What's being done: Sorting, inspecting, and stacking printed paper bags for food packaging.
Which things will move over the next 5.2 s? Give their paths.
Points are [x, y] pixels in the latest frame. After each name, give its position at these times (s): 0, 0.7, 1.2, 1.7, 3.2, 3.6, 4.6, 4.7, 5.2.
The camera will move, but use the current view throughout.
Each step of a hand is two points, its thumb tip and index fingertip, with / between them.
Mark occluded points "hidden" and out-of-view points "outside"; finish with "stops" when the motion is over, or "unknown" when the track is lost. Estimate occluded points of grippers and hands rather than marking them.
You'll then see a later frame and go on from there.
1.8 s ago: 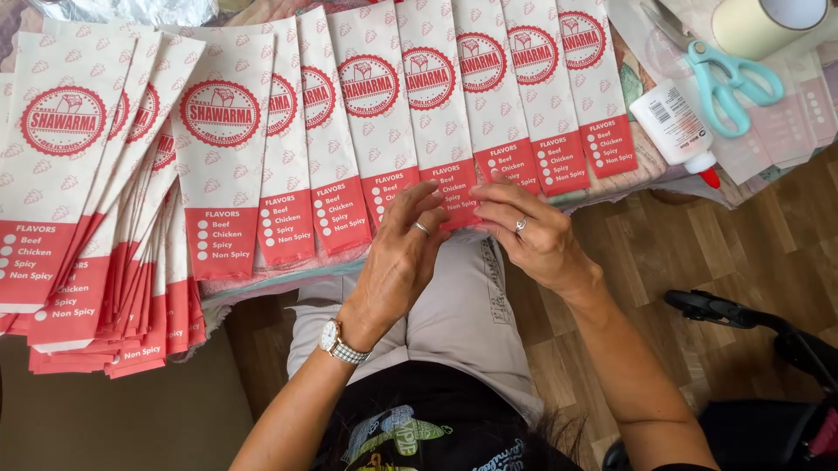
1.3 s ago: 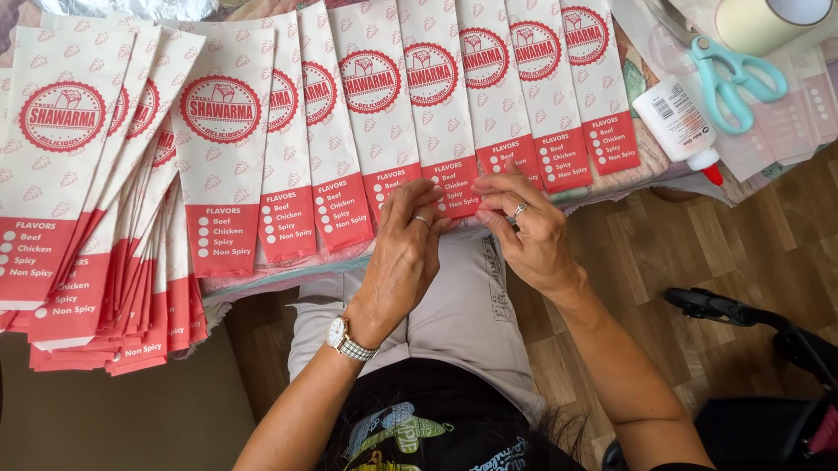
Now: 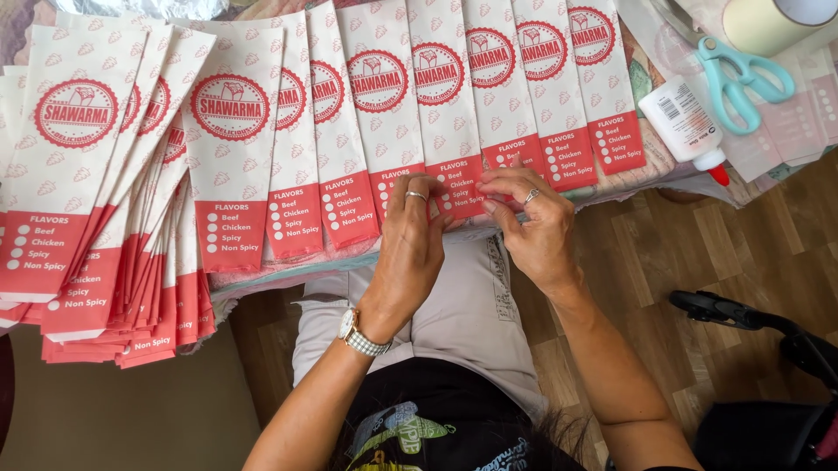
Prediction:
left hand: [449, 217]/[444, 193] [440, 220]/[445, 193] [440, 220]/[455, 197] [391, 241]/[392, 225] [396, 220]/[385, 214] [386, 221]/[385, 209] [341, 250]/[338, 232] [333, 252]/[325, 226] [331, 258]/[334, 257]
right hand: [482, 196]/[479, 189] [458, 202]/[464, 186] [470, 200]/[449, 196] [414, 232]/[408, 219] [415, 218]/[422, 216] [412, 212]/[416, 209] [414, 208]/[395, 207] [378, 229]/[362, 226] [362, 247]/[360, 247]

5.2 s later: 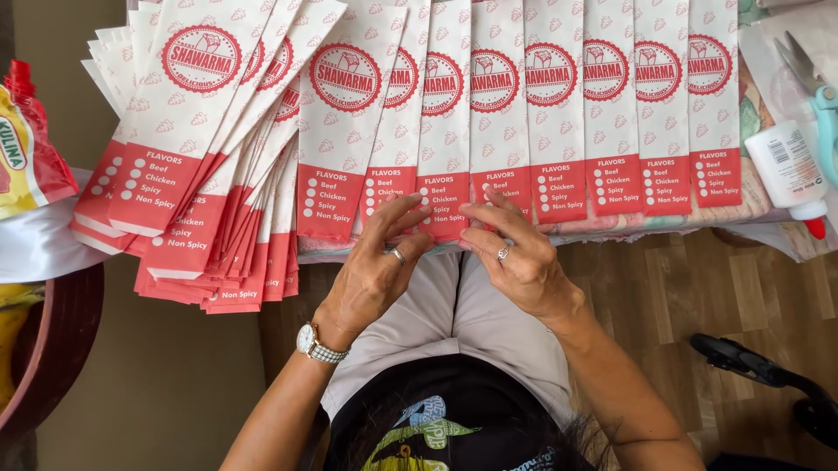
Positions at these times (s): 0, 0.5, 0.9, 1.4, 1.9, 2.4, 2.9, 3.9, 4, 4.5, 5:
left hand: [424, 243]/[428, 242] [423, 238]/[425, 237] [425, 228]/[424, 231] [428, 227]/[422, 225] [431, 221]/[419, 210] [415, 221]/[417, 214] [395, 234]/[396, 218] [362, 243]/[365, 244] [361, 240]/[365, 242] [365, 228]/[356, 236] [384, 226]/[355, 212]
right hand: [461, 236]/[459, 236] [464, 236]/[462, 234] [460, 227]/[464, 226] [454, 225]/[466, 227] [451, 221]/[463, 220] [456, 220]/[457, 216] [458, 221]/[454, 208] [400, 243]/[404, 240] [399, 241]/[403, 240] [399, 227]/[410, 232] [400, 228]/[408, 227]

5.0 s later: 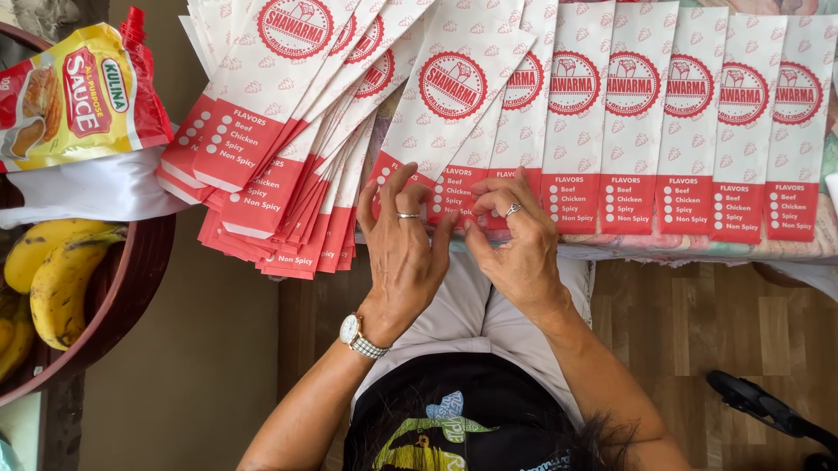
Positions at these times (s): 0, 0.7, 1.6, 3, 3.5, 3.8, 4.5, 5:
left hand: [451, 212]/[429, 194] [425, 206]/[421, 194] [375, 228]/[398, 205] [387, 213]/[373, 221] [404, 216]/[384, 198] [384, 212]/[373, 195] [411, 219]/[382, 188] [385, 213]/[372, 184]
right hand: [467, 217]/[477, 216] [469, 214]/[467, 207] [404, 240]/[410, 224] [411, 219]/[422, 226] [411, 218]/[418, 219] [416, 219]/[420, 218] [413, 222]/[418, 214] [401, 220]/[418, 211]

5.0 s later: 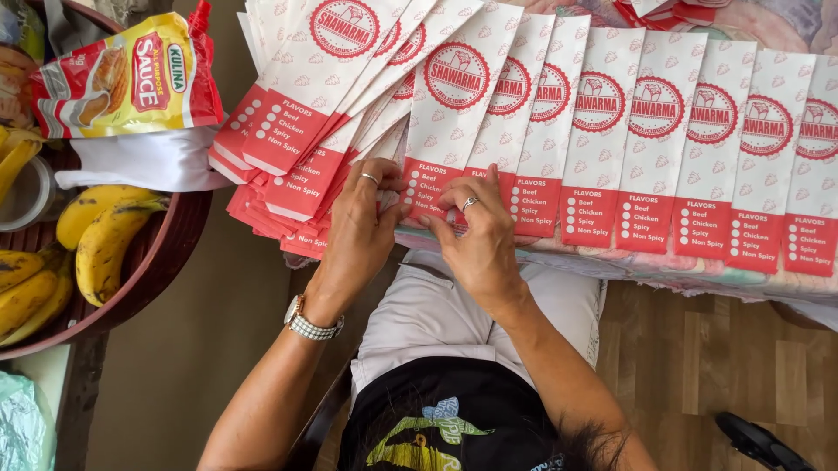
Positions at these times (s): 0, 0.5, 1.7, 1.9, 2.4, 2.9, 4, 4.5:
bunch of red and white shawarma paper bags: [593, 144] [593, 144] [618, 140] [607, 138] [642, 151] [601, 123] [592, 124] [588, 116]
single red and white shawarma paper bag: [814, 169] [814, 169] [780, 171] [760, 169] hidden hidden [661, 71] [661, 71]
left hand: [409, 206]/[399, 177] [428, 207]/[407, 179] [599, 171]/[549, 106] [608, 144]/[548, 98] [677, 138]/[620, 112] [613, 91]/[623, 90] [566, 91]/[579, 81] [580, 102]/[581, 90]
right hand: [423, 214]/[441, 207] [438, 219]/[445, 209] [739, 241]/[783, 217] [731, 193]/[778, 182] [664, 175]/[712, 141] [695, 190]/[730, 103] [749, 183]/[757, 165] [767, 191]/[790, 202]

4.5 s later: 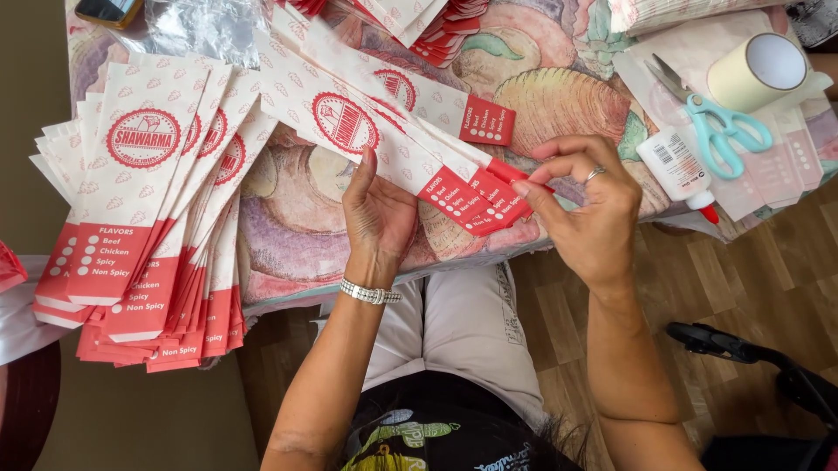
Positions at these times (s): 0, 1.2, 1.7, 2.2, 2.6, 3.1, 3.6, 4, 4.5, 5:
bunch of red and white shawarma paper bags: [390, 147] [394, 177] [404, 170] [405, 170] [405, 172] [392, 167] [390, 166] [392, 165] [393, 174] [388, 176]
left hand: [367, 143]/[373, 127] [355, 172]/[380, 142] [364, 169]/[375, 144] [372, 178]/[378, 140] [371, 180]/[374, 147] [380, 179]/[381, 148] [385, 182]/[386, 148] [380, 182]/[384, 149] [395, 190]/[408, 142] [384, 189]/[400, 143]
right hand: [515, 177]/[534, 180] [485, 227]/[517, 217] [534, 217]/[541, 194] [534, 215]/[561, 174] [547, 211]/[573, 187] [535, 216]/[537, 197] [509, 214]/[512, 191] [522, 210]/[530, 199] [516, 218]/[518, 201] [516, 219]/[522, 197]

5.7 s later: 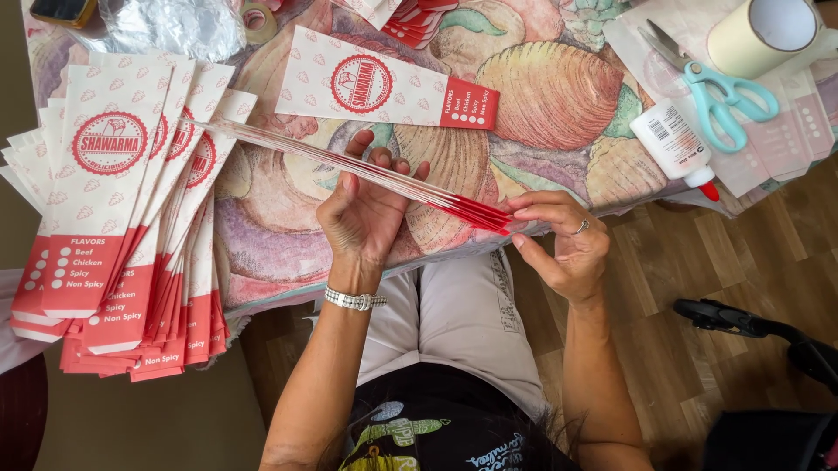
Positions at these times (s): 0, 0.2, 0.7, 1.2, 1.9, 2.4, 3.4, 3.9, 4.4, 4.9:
bunch of red and white shawarma paper bags: [364, 171] [365, 169] [356, 160] [354, 165] [354, 165] [354, 168] [402, 226] [407, 222] stops
left hand: [351, 178]/[367, 134] [354, 177]/[370, 134] [353, 171]/[366, 138] [351, 173]/[362, 134] [356, 176]/[362, 135] [364, 176]/[366, 138] [338, 233]/[299, 183] [351, 232]/[308, 179] [353, 232]/[304, 179] [360, 231]/[309, 177]
right hand: [506, 232]/[516, 216] [498, 229]/[511, 216] [492, 219]/[509, 198] [496, 219]/[507, 215] [500, 213]/[514, 198] [487, 207]/[508, 196] [501, 218]/[541, 159] [533, 211]/[543, 202] [549, 210]/[550, 207] [531, 213]/[545, 190]

